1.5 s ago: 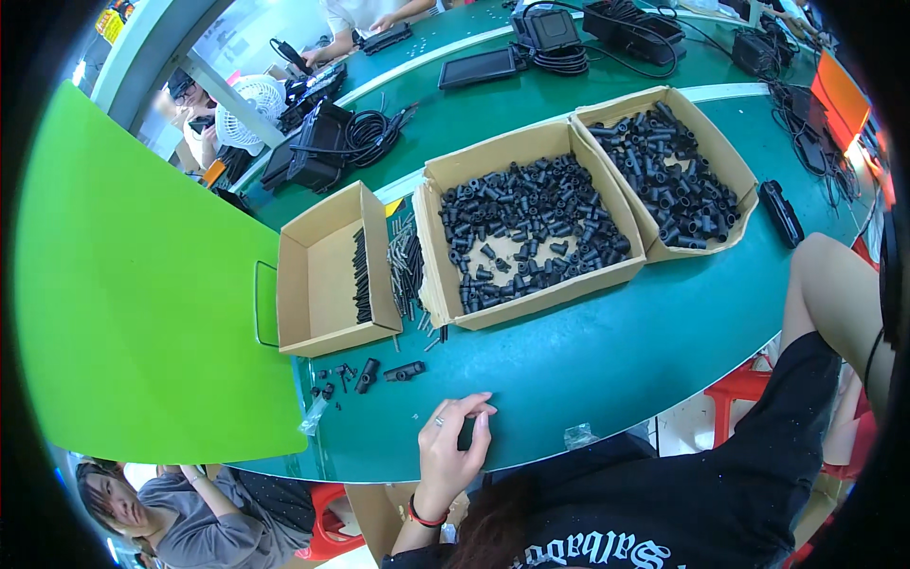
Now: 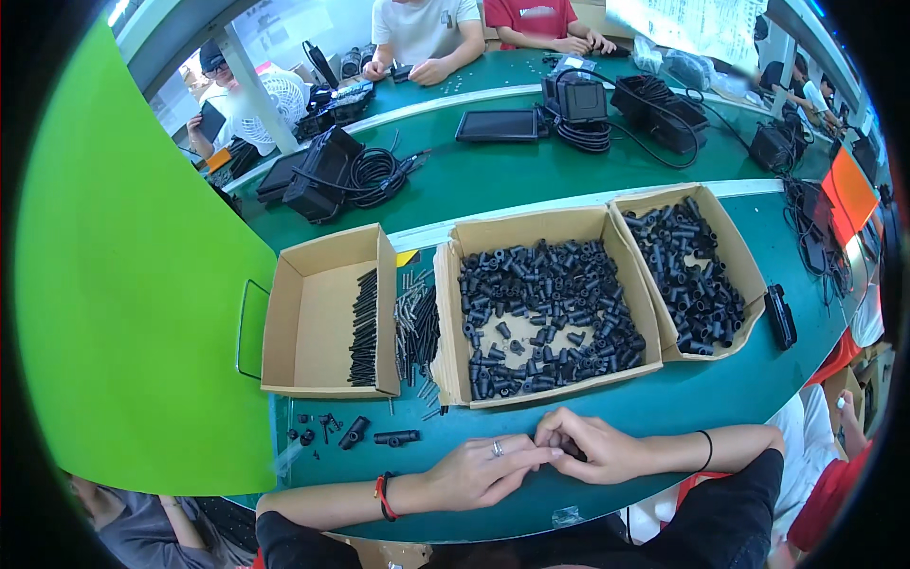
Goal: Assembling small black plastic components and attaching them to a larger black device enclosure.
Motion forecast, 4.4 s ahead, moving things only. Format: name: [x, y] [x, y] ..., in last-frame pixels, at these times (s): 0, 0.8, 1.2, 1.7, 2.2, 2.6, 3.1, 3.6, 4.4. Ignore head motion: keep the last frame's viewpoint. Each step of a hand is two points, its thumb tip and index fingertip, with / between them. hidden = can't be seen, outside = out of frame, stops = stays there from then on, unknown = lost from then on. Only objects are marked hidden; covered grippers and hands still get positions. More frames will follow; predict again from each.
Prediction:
black T-shaped plastic tube: hidden hidden hidden hidden [668, 248] [610, 292] [597, 330] [598, 341] [592, 334]
left hand: [531, 469]/[553, 452] [531, 464]/[510, 471] [518, 438]/[511, 429] [512, 344]/[511, 334] [561, 338]/[557, 327] [554, 321]/[571, 286] [558, 345]/[563, 317] [561, 354]/[568, 323] [561, 355]/[562, 325]
right hand: [545, 452]/[537, 432] [587, 410]/[589, 396] [666, 286]/[664, 258] [662, 267]/[670, 261] [661, 251]/[663, 243] [620, 304]/[609, 283] [592, 345]/[589, 316] [583, 357]/[571, 320] [599, 347]/[605, 318]

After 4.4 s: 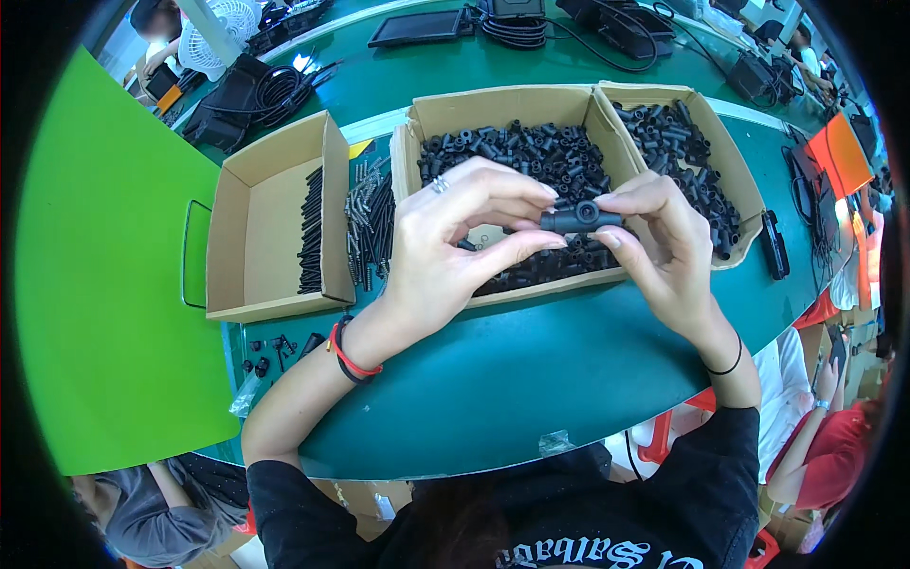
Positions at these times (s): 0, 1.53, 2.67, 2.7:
black T-shaped plastic tube: [584, 218] [529, 161] [554, 205] [556, 205]
small black plastic insert: hidden [557, 229] [586, 204] [586, 204]
left hand: [546, 241]/[547, 204] [513, 183]/[500, 164] [520, 200]/[523, 196] [522, 202]/[525, 198]
right hand: [592, 235]/[599, 200] [577, 219]/[573, 208] [585, 209]/[570, 173] [586, 212]/[573, 177]

